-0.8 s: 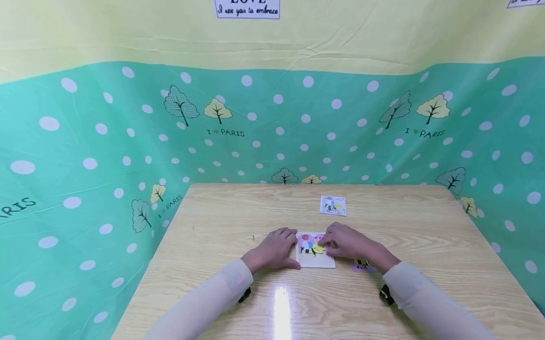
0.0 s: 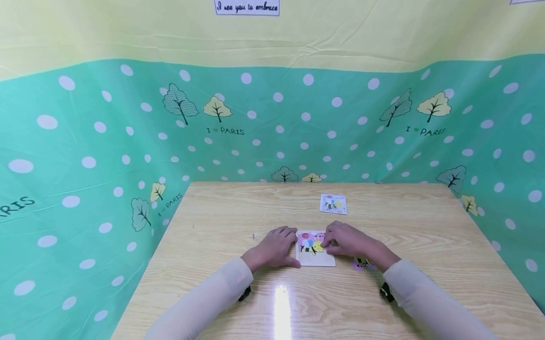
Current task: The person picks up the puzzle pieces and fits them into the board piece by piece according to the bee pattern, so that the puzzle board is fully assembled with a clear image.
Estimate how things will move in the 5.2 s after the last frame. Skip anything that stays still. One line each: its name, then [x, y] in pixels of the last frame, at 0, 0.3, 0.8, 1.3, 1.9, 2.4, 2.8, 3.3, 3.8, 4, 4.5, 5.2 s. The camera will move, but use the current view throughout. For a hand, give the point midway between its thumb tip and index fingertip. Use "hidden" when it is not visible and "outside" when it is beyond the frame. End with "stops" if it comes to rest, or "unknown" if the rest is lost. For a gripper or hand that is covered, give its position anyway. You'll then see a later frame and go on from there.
pink puzzle piece with bee tail: [359, 264] [359, 264] [359, 264] [359, 264] [358, 264] [358, 264] [352, 261] [334, 255] [321, 255] [316, 255] [307, 256] [305, 256]
right hand: [322, 251] [324, 250] [336, 249] [347, 253] [353, 267] [353, 267] [349, 263] [331, 257] [316, 257] [312, 257] [303, 259] [302, 261]

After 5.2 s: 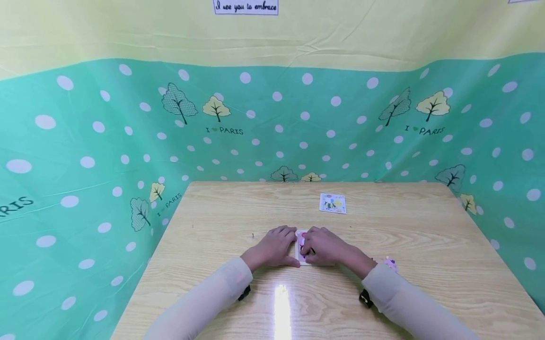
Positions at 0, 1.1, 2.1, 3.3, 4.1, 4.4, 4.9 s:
pink puzzle piece with striped bee belly: [371, 264] [371, 264] [371, 264] [371, 264] [354, 254] [343, 252] [327, 254]
right hand: [301, 260] [316, 248] [347, 253] [368, 270] [350, 256] [340, 253] [323, 257]

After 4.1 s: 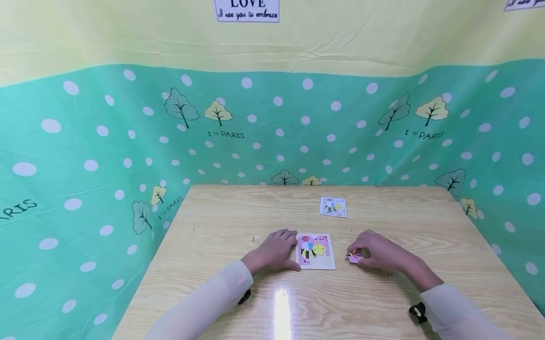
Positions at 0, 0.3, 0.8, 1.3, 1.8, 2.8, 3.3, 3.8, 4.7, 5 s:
pink puzzle piece with striped bee belly: [354, 258] [344, 255] [328, 257] [318, 258] stops
right hand: [351, 260] [340, 257] [323, 260] [312, 262] [310, 263] [318, 255] [336, 251] [349, 251] [372, 259] [379, 262]

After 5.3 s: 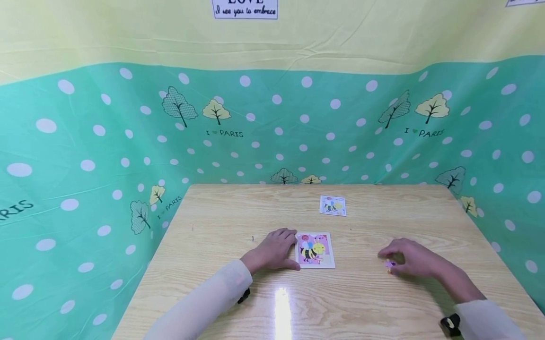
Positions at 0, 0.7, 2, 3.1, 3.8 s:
pink corner puzzle piece with orange spot: [391, 267] [390, 268] [363, 255] [331, 257] [324, 259]
right hand: [382, 267] [384, 272] [359, 257] [325, 261] [319, 262]

